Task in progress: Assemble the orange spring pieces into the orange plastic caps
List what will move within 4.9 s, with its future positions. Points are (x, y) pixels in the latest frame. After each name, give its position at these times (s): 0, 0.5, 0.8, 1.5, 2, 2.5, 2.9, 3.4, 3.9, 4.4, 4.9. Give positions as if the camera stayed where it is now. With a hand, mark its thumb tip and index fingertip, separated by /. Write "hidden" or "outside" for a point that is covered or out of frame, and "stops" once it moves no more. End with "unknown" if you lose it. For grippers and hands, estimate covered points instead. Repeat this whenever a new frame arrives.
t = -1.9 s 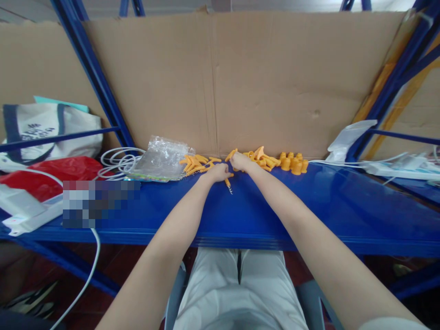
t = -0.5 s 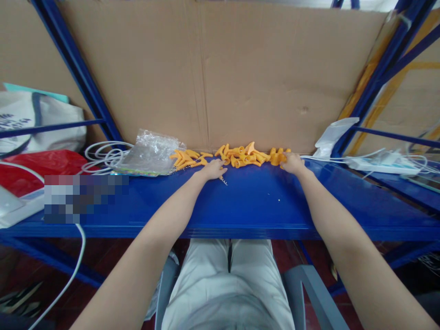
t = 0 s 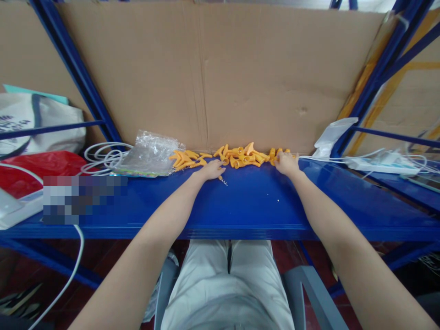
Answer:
orange T-handle corkscrew: (221, 178) (222, 176) (231, 171) (231, 165) stops
orange plastic cap: (278, 161) (261, 170) (258, 167) (248, 165) (249, 165) (248, 165) (247, 164) stops
left hand: (222, 168)/(224, 166) (210, 176)/(220, 174) (221, 171)/(225, 170) (226, 168)/(227, 165) stops
right hand: (276, 160)/(274, 157) (261, 164)/(261, 162) (257, 171)/(255, 167) (247, 169)/(241, 164) (248, 169)/(245, 160) (251, 156)/(250, 164) (249, 164)/(249, 165) (248, 154)/(248, 171) (246, 167)/(247, 165) (246, 159)/(251, 169) (246, 160)/(247, 165)

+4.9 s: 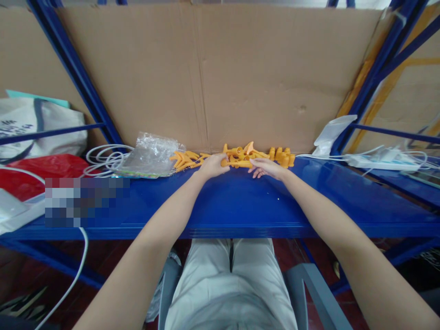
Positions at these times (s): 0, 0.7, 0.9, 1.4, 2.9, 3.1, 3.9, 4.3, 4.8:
orange T-handle corkscrew: hidden hidden hidden hidden (214, 148) (216, 148) (232, 169) (233, 171) (232, 167)
orange plastic cap: hidden hidden hidden hidden hidden hidden (281, 162) (269, 164) (261, 168)
left hand: (227, 167)/(227, 163) (227, 167)/(228, 162) (226, 167)/(227, 162) (226, 166)/(229, 155) (211, 153)/(214, 143) (213, 152)/(214, 144) (229, 170)/(222, 174) (232, 170)/(225, 175) (228, 170)/(226, 175)
right hand: (246, 160)/(247, 165) (244, 162)/(246, 161) (242, 165)/(244, 161) (244, 174)/(236, 176) unknown

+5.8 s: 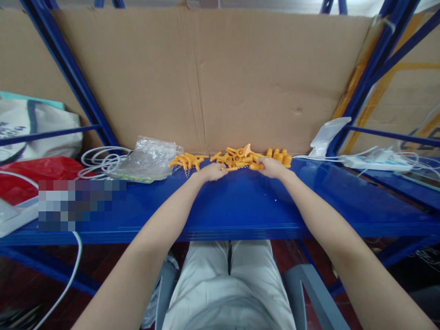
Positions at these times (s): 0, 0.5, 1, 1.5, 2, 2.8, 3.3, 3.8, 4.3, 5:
orange T-handle corkscrew: (231, 169) (232, 170) (235, 168) (232, 167) (232, 168) (232, 166) (231, 165) (231, 165) (231, 165) (232, 160)
orange plastic cap: (256, 167) (255, 167) (250, 166) (248, 166) (248, 166) (247, 165) (247, 162) (247, 162) (246, 163) (248, 159)
left hand: (227, 172)/(224, 176) (228, 171)/(225, 176) (232, 169)/(230, 173) (226, 170)/(227, 165) (225, 171)/(227, 166) (227, 170)/(228, 164) (226, 168)/(227, 162) (227, 169)/(227, 161) (227, 169)/(227, 162) (227, 165)/(227, 152)
right hand: (259, 169)/(253, 166) (258, 170)/(252, 166) (251, 170)/(246, 166) (247, 169)/(244, 164) (248, 168)/(248, 162) (246, 160)/(252, 167) (246, 165)/(247, 159) (246, 163)/(247, 161) (245, 161)/(246, 162) (249, 161)/(252, 156)

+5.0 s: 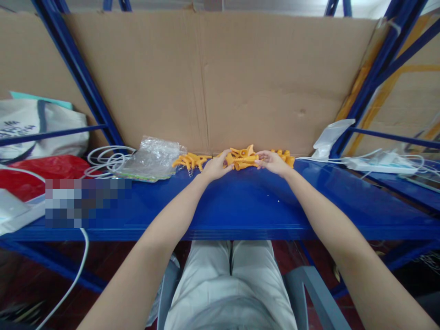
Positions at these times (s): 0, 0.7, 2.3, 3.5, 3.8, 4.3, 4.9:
orange T-handle corkscrew: (235, 160) (254, 144) hidden hidden hidden hidden hidden
orange plastic cap: (251, 159) (265, 151) hidden hidden hidden hidden hidden
orange T-handle corkscrew: hidden hidden (211, 175) (215, 175) (216, 175) (216, 174) (221, 175)
orange plastic cap: hidden hidden hidden hidden (273, 161) (274, 168) (272, 171)
left hand: (230, 165)/(230, 153) (205, 168)/(204, 162) (209, 167)/(214, 161) (210, 170)/(216, 165) (210, 170)/(216, 165) (210, 171)/(216, 166) (213, 174)/(219, 174)
right hand: (251, 162)/(254, 157) (259, 151)/(262, 150) (276, 153)/(271, 152) (273, 161)/(268, 152) (275, 158)/(273, 155) (270, 162)/(271, 161) (261, 169)/(267, 161)

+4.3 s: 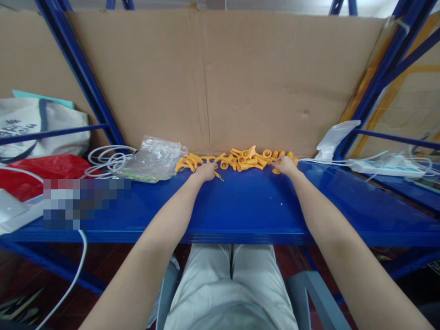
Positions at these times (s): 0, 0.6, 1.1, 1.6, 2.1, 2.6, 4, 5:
orange T-handle corkscrew: (217, 175) (222, 176) (233, 177) (234, 176) (234, 169) (234, 167) stops
orange plastic cap: (276, 170) (274, 172) (270, 168) (257, 173) (252, 168) (250, 166) stops
left hand: (211, 171)/(218, 166) (215, 175)/(221, 175) (225, 179)/(226, 177) (226, 179)/(226, 178) (228, 174)/(228, 171) (230, 171)/(231, 164) stops
right hand: (272, 163)/(273, 162) (263, 171)/(269, 162) (269, 173)/(267, 169) (262, 176)/(255, 170) (253, 172)/(251, 168) (248, 164)/(253, 166) (249, 158)/(254, 168) (251, 154)/(254, 171)

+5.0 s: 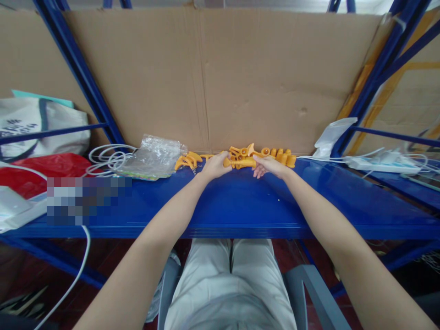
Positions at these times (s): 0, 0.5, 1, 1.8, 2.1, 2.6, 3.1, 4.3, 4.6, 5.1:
orange T-handle corkscrew: (232, 162) (232, 163) (233, 163) (233, 163) (233, 162) (233, 163) (263, 135) hidden hidden hidden
orange plastic cap: (249, 162) (249, 164) (248, 163) (249, 162) (249, 161) (248, 162) (274, 143) hidden hidden hidden
left hand: (229, 167)/(229, 160) (228, 167)/(229, 160) (230, 167)/(230, 159) (230, 166)/(230, 159) (230, 166)/(229, 158) (229, 166)/(229, 158) (215, 159)/(216, 149) (209, 168)/(207, 165) (208, 169)/(207, 165) (207, 162)/(209, 164)
right hand: (249, 152)/(252, 169) (247, 156)/(253, 167) (245, 157)/(250, 166) (248, 151)/(251, 168) (248, 150)/(252, 167) (246, 156)/(249, 162) (269, 143)/(273, 141) (273, 163)/(276, 160) (279, 162)/(277, 158) (283, 154)/(280, 149)

